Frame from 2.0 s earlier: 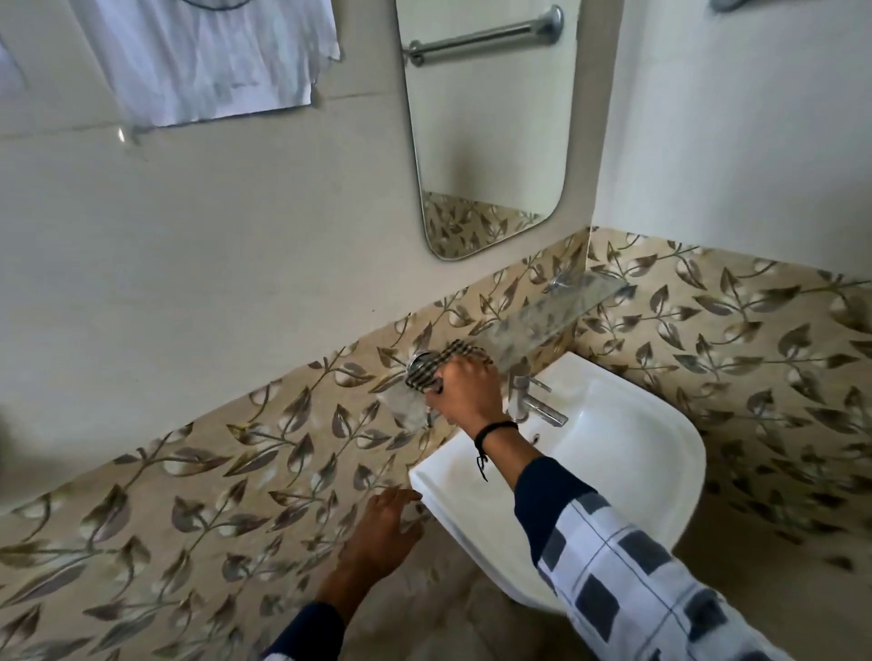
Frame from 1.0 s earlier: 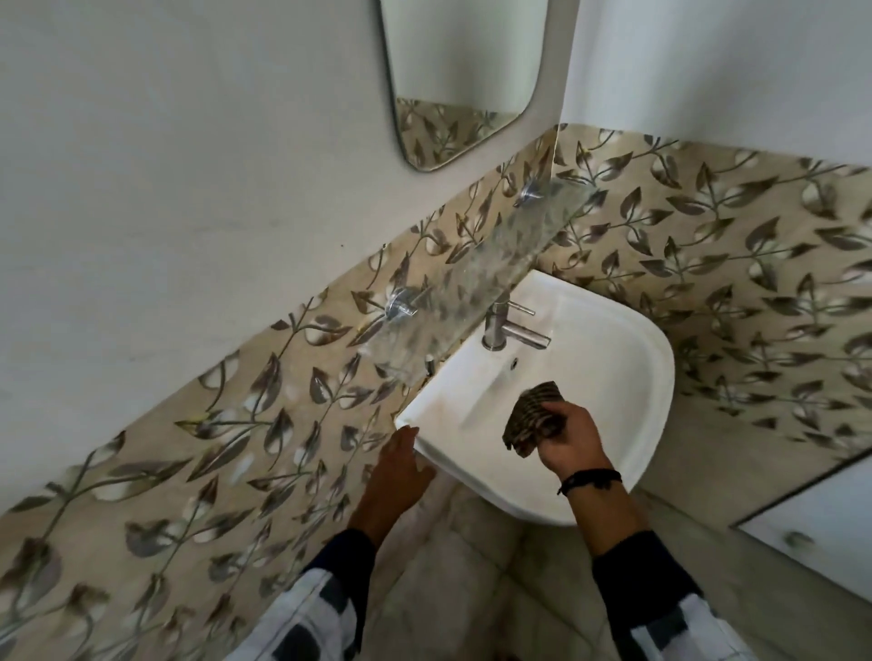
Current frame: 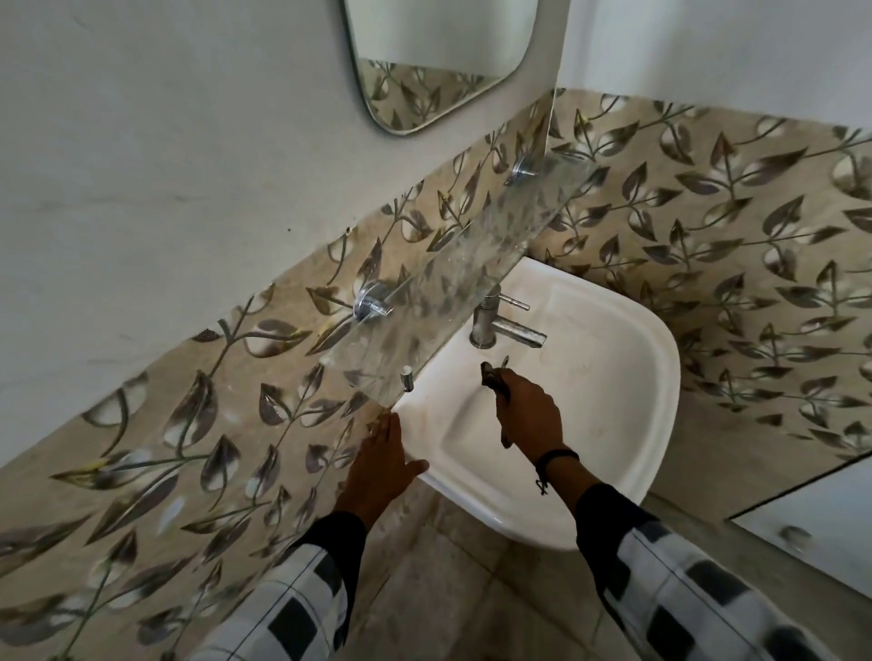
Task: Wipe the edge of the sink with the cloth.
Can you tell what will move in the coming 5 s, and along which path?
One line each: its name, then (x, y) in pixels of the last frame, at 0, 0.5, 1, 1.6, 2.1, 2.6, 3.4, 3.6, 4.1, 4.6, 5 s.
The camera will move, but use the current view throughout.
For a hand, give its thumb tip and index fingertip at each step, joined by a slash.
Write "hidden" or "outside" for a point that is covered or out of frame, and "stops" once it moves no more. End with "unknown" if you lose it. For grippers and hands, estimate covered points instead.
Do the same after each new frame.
dark checkered cloth: (495, 386) (464, 362) (474, 361) (458, 369) (462, 364) (448, 369) (451, 361) (451, 364) (460, 367) (465, 354) (456, 351)
right hand: (502, 385)/(495, 380) (466, 385)/(456, 374) (446, 376)/(449, 367) (449, 389)/(448, 379) (449, 371)/(452, 361) (444, 383)/(441, 357) (451, 378)/(450, 351) (439, 385)/(449, 361) (450, 390)/(463, 363) (455, 364)/(469, 352) (438, 369)/(458, 343)

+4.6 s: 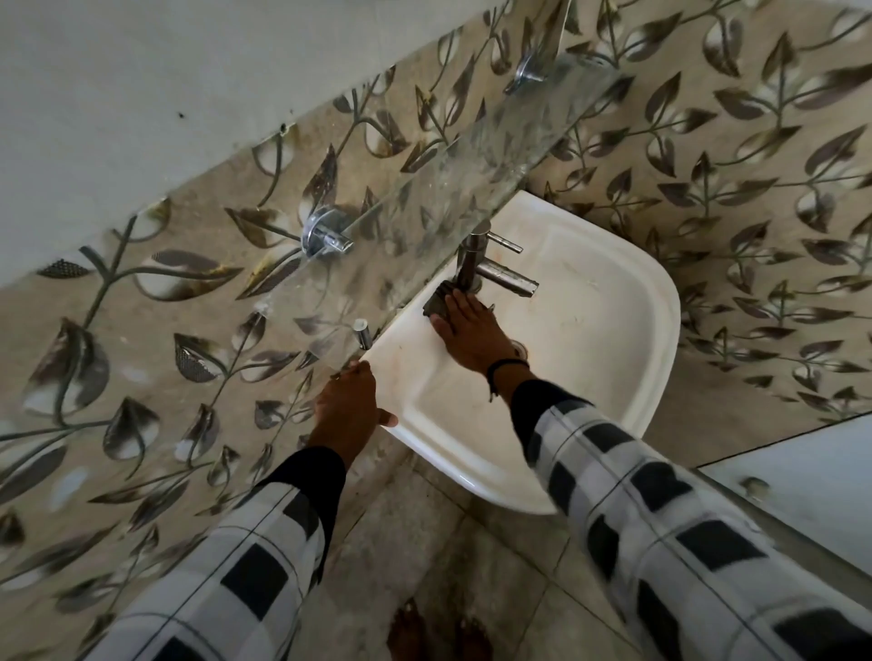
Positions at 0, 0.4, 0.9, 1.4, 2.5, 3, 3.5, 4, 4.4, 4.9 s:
dark checkered cloth: (446, 301) (436, 297) (412, 321) (405, 337) (452, 305) (445, 320) (432, 318) (430, 347) (433, 342) (420, 354)
left hand: (393, 424)/(359, 367) (393, 425)/(360, 368) (397, 420)/(361, 367) (394, 419)/(362, 367) (393, 421)/(361, 362) (391, 422)/(360, 365) (396, 421)/(362, 368) (394, 420)/(360, 364) (457, 383)/(426, 333) (439, 374)/(416, 344)
right hand: (432, 312)/(450, 298) (414, 317)/(439, 288) (413, 337)/(413, 311) (408, 361)/(402, 330) (453, 330)/(464, 302) (435, 343)/(435, 327) (420, 337)/(423, 306) (476, 385)/(472, 371) (521, 433)/(530, 448) (494, 461)/(499, 463)

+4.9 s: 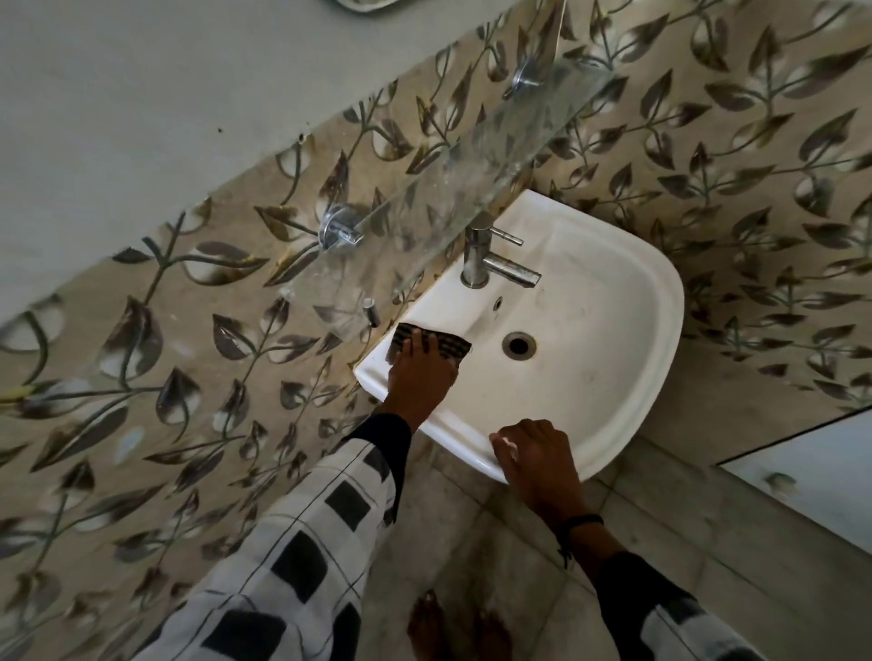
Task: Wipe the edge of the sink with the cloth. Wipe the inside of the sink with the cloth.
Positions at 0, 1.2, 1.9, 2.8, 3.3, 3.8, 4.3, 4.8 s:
dark checkered cloth: (431, 343) (405, 373) (446, 412) (465, 425) (469, 437) (472, 441) (490, 445) (510, 453)
left hand: (448, 360)/(427, 334) (411, 386)/(388, 362) (455, 426)/(433, 397) (473, 440)/(456, 410) (453, 429)/(421, 387) (417, 396)/(397, 360) (425, 414)/(400, 360) (427, 414)/(400, 358)
right hand: (500, 440)/(505, 443) (494, 443)/(505, 435) (508, 438)/(506, 431) (521, 436)/(509, 421) (491, 441)/(483, 417) (470, 457)/(460, 425) (485, 464)/(478, 434) (508, 469)/(495, 440)

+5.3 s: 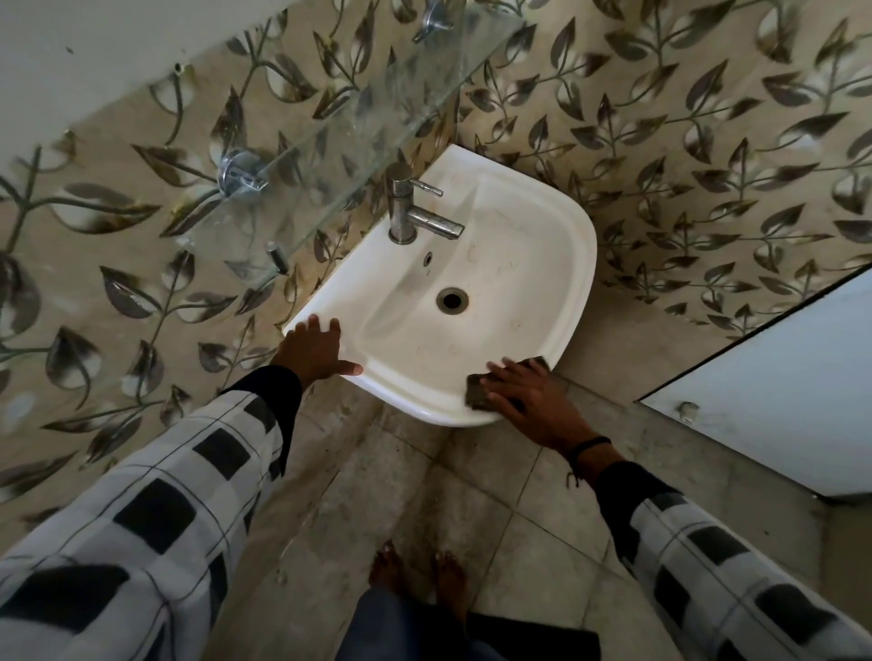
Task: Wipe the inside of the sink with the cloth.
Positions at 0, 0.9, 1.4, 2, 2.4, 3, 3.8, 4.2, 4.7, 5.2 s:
dark checkered cloth: (499, 386) (450, 403) (460, 403) (504, 399) (486, 404) (531, 376) (531, 362) (543, 353) (534, 342) (522, 354)
left hand: (360, 369)/(330, 316) (360, 369)/(331, 316) (359, 370)/(329, 315) (359, 371)/(331, 317) (358, 368)/(330, 317) (359, 369)/(331, 316) (377, 386)/(339, 316) stops
right hand: (491, 392)/(482, 382) (433, 419)/(439, 403) (441, 412)/(442, 403) (494, 408)/(492, 409) (474, 412)/(475, 418) (525, 387)/(517, 387) (507, 370)/(532, 357) (527, 366)/(529, 350) (543, 373)/(539, 379) (522, 379)/(526, 375)

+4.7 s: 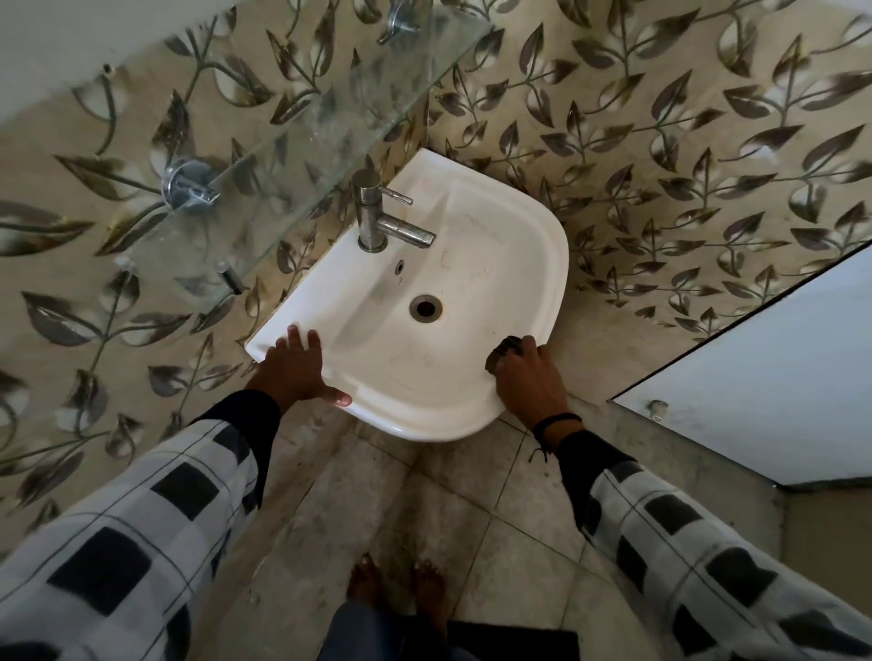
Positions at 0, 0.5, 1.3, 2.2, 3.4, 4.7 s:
dark checkered cloth: (508, 353) (497, 365) (465, 400) (470, 394) (531, 340) (554, 259)
left hand: (348, 404)/(308, 328) (349, 403)/(307, 327) (348, 404)/(307, 328) (349, 404)/(307, 328) (352, 404)/(306, 327) (371, 347)/(338, 280)
right hand: (517, 384)/(514, 390) (496, 391)/(501, 385) (468, 412)/(465, 400) (467, 395)/(474, 392) (513, 356)/(548, 334) (549, 271)/(557, 260)

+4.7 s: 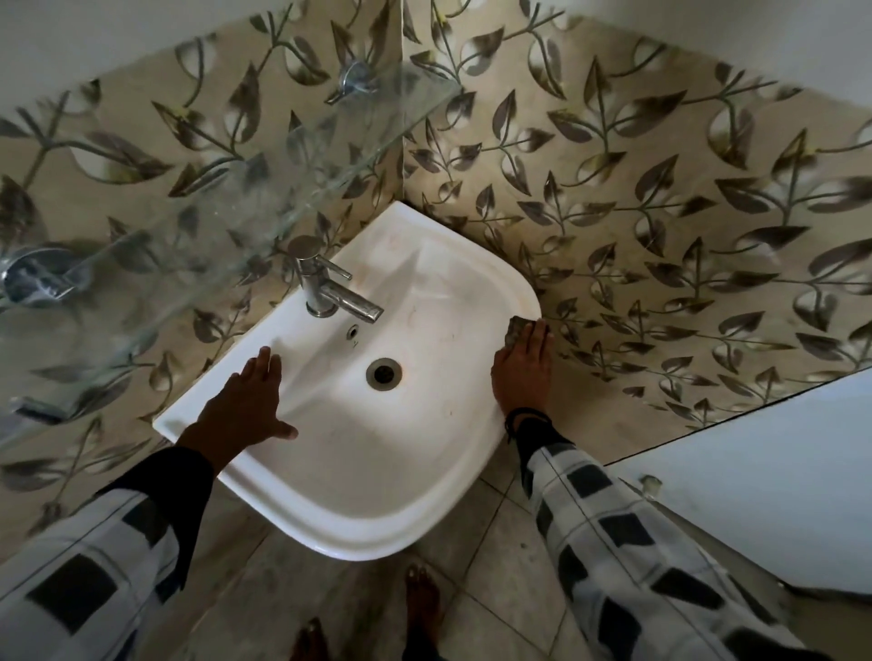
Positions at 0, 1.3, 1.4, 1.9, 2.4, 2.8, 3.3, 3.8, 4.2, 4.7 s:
dark checkered cloth: (525, 335) (517, 298) (513, 291) (512, 290) (497, 273) stops
left hand: (298, 431)/(271, 350) (258, 409)/(275, 341) (258, 404)/(275, 340) (261, 388)/(278, 336) (258, 392)/(276, 340) (256, 403)/(277, 339) (257, 407)/(275, 338) (261, 398)/(273, 336) (289, 381)/(273, 354) (381, 311)/(380, 300)
right hand: (516, 350)/(530, 335) (513, 319)/(523, 294) (511, 317)/(519, 297) (507, 310)/(516, 290) (492, 292)/(498, 263) (493, 297)/(501, 276) stops

